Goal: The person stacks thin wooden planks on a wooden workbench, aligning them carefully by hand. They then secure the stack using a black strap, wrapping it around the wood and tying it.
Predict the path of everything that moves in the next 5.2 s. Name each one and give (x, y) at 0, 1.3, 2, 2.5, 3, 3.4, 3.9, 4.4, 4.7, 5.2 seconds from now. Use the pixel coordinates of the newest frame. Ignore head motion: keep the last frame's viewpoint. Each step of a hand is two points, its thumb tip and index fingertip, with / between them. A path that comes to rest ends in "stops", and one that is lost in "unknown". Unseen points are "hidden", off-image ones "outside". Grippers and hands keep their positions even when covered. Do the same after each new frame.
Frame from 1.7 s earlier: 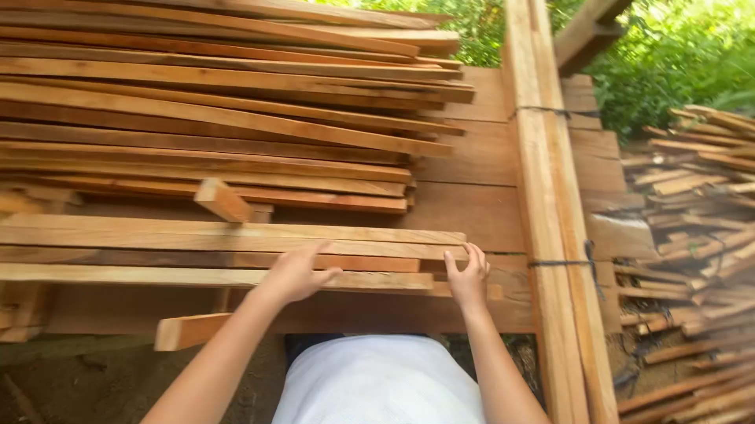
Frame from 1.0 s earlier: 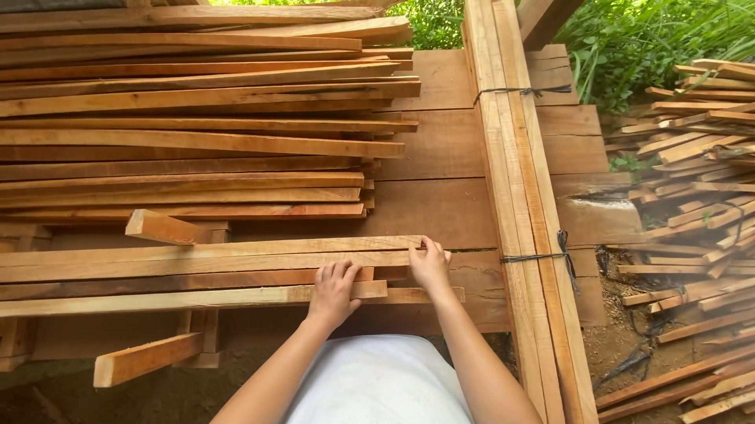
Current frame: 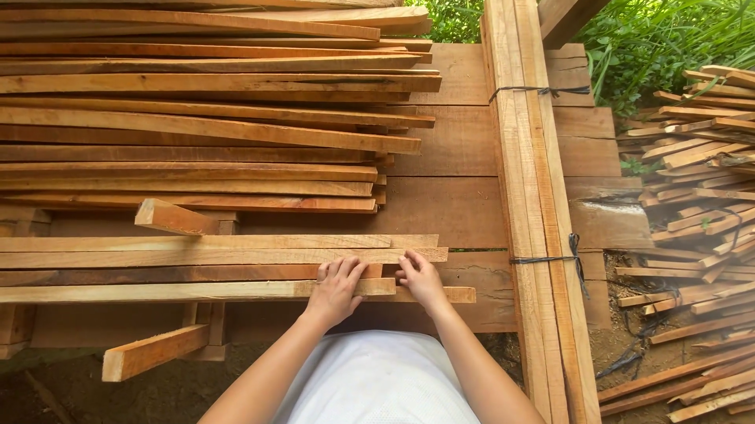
stack of thin wooden planks: (224, 267) (223, 272) (209, 269) (199, 270) (194, 271) (210, 266) (220, 278) stops
left hand: (359, 300)/(365, 264) (359, 299)/(350, 259) (359, 299)/(344, 256) (348, 312)/(340, 260) (339, 308)/(346, 265) (363, 301)/(374, 261) (384, 315)/(380, 266) (375, 314)/(368, 264) (371, 312)/(367, 264) (365, 314)/(366, 267)
right hand: (400, 257)/(407, 254) (410, 237)/(435, 239) (406, 260)/(420, 259) (395, 247)/(408, 250) (373, 252)/(376, 251) (398, 247)/(401, 246) (423, 263)/(431, 254) (415, 272)/(420, 266) (425, 258)/(425, 251) (424, 243)/(424, 246)

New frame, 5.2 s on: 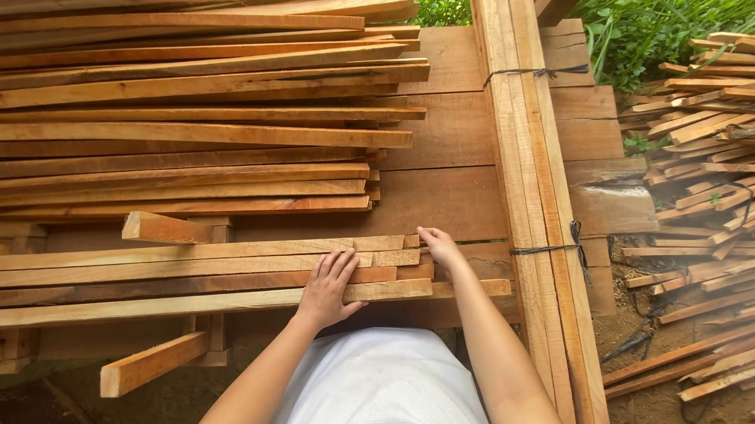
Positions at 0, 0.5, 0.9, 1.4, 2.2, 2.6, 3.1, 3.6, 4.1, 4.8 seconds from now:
stack of thin wooden planks: (215, 277) (208, 280) (215, 274) (220, 278) stops
long orange-brown wooden plank: (444, 290) (444, 290) (444, 290) (444, 290) (470, 288) (480, 289) (470, 290) (486, 285) (473, 283) (464, 283)
left hand: (360, 306)/(358, 258) (370, 309)/(369, 261) (369, 305)/(370, 258) (374, 306)/(375, 258) (380, 318)/(389, 266) (366, 298)/(384, 266) (365, 300)/(381, 265) (369, 299)/(381, 262) (368, 300)/(382, 261) (376, 296)/(385, 265)
right hand: (418, 230)/(420, 233) (412, 231)/(410, 241) (414, 254)/(414, 256) (426, 258)/(421, 253) (496, 266)/(482, 274) (514, 276)/(496, 265) (414, 293)/(422, 271) (431, 285)/(435, 265) (421, 290)/(431, 265) (483, 262)/(486, 262)

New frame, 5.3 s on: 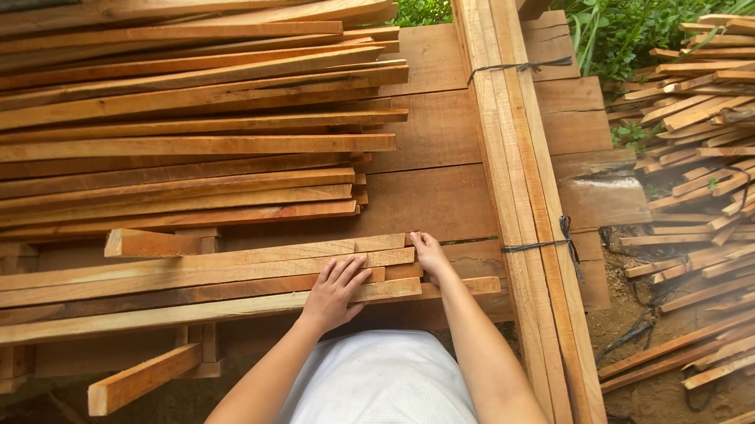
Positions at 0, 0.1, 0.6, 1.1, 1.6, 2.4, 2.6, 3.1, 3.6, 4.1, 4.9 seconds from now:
left hand: (364, 303)/(371, 269) (365, 303)/(372, 268) (362, 302)/(368, 267) (365, 299)/(370, 264) (364, 299)/(371, 264) (366, 301)/(373, 264) (367, 301)/(374, 263) (364, 303)/(374, 265) (367, 301)/(372, 264) (366, 300)/(370, 263) (371, 289)/(367, 257)
right hand: (412, 235)/(409, 237) (416, 234)/(411, 237) (410, 240)/(414, 256) (419, 254)/(414, 252) (419, 267)/(411, 261) (420, 270)/(413, 269) (419, 269)/(412, 266) (419, 277)/(413, 266) (425, 286)/(422, 281) (421, 221)/(422, 235) (410, 234)/(424, 227)

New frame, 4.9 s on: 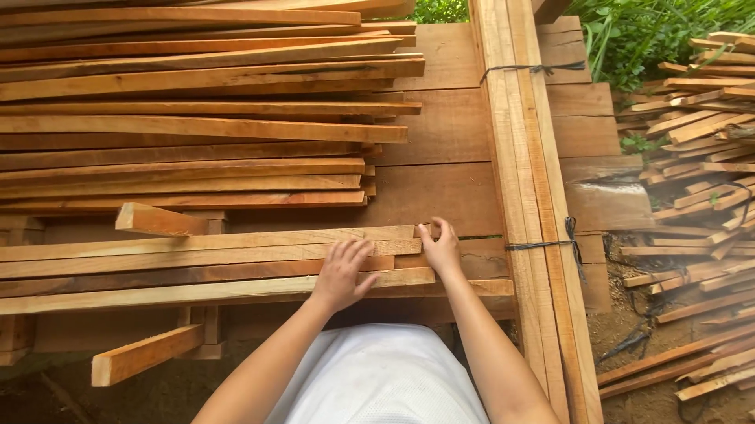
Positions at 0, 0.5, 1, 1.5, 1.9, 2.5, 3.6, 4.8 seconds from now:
stack of thin wooden planks: (217, 267) (224, 266) (223, 262) (230, 257) (222, 258) (213, 260) (225, 266) (225, 265)
left hand: (378, 278)/(376, 245) (374, 239)/(360, 229) (381, 234)/(372, 228) (384, 249)/(374, 220) (387, 248)/(377, 226) (396, 239)/(389, 225) (401, 243)/(394, 222) (379, 305)/(391, 264)
right hand: (419, 226)/(432, 221) (399, 232)/(401, 223) (415, 215)/(418, 217) (402, 254)/(398, 221) (402, 254)/(397, 221) (413, 255)/(405, 220) (417, 213)/(416, 222) (464, 260)/(463, 258)

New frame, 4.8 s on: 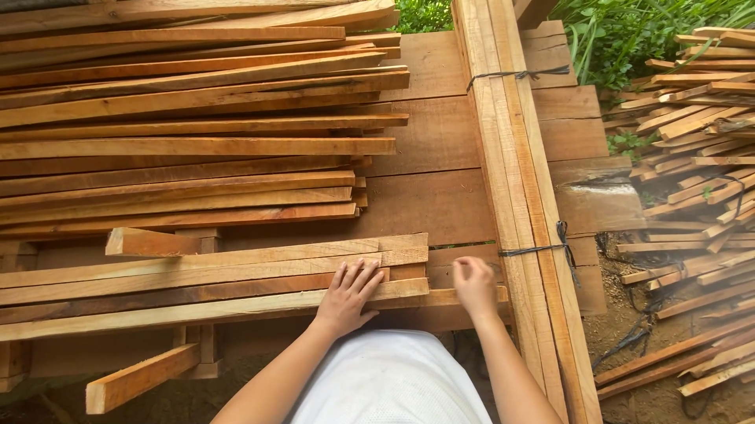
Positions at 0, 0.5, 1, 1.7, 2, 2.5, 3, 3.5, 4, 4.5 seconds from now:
long orange-brown wooden plank: (444, 297) (442, 300) (403, 295) (409, 288) (414, 288) (414, 285) (429, 282) stops
left hand: (374, 315)/(382, 273) (364, 308)/(358, 269) (333, 310)/(333, 269) (355, 302)/(357, 281) (369, 296)/(374, 274) (382, 301)/(380, 275) (349, 305)/(352, 264) (359, 300)/(379, 277) (366, 290)/(385, 273) (366, 293)/(384, 275)
right hand: (457, 265)/(456, 263) (479, 269)/(472, 270) (436, 267)/(437, 265) (441, 259)/(435, 260) (435, 261)/(431, 259) (412, 268)/(418, 261) (413, 267)/(419, 267) (418, 268)/(422, 270) (418, 263)/(421, 263) (412, 266)/(418, 266)

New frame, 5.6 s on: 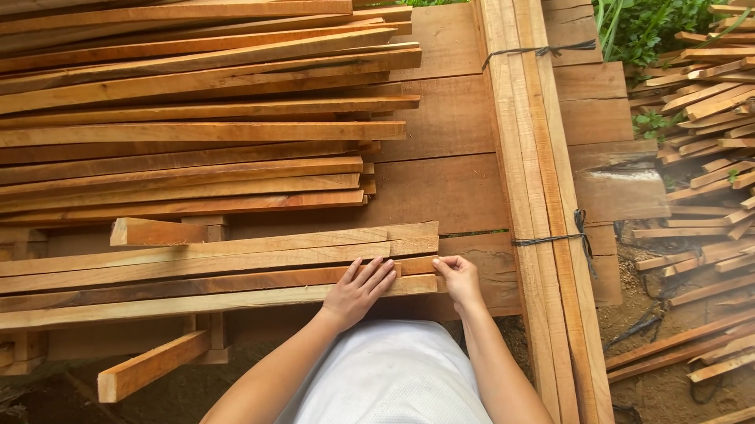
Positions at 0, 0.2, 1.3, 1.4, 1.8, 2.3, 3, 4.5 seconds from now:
long orange-brown wooden plank: (441, 284) (441, 284) (441, 284) (441, 284) (441, 284) (426, 279) (426, 284) (423, 275)
left hand: (378, 290)/(397, 272) (381, 287)/(400, 271) (383, 280)/(402, 264) (384, 280)/(404, 263) (379, 291)/(389, 263) (371, 292)/(378, 270) (369, 299)/(376, 277) (371, 290)/(374, 270)
right hand: (432, 262)/(437, 260) (443, 248)/(448, 247) (430, 255)/(435, 258) (432, 251)/(435, 253) (458, 229)/(438, 238) (433, 233)/(430, 238) (429, 211)/(411, 211) (445, 227)/(425, 233)

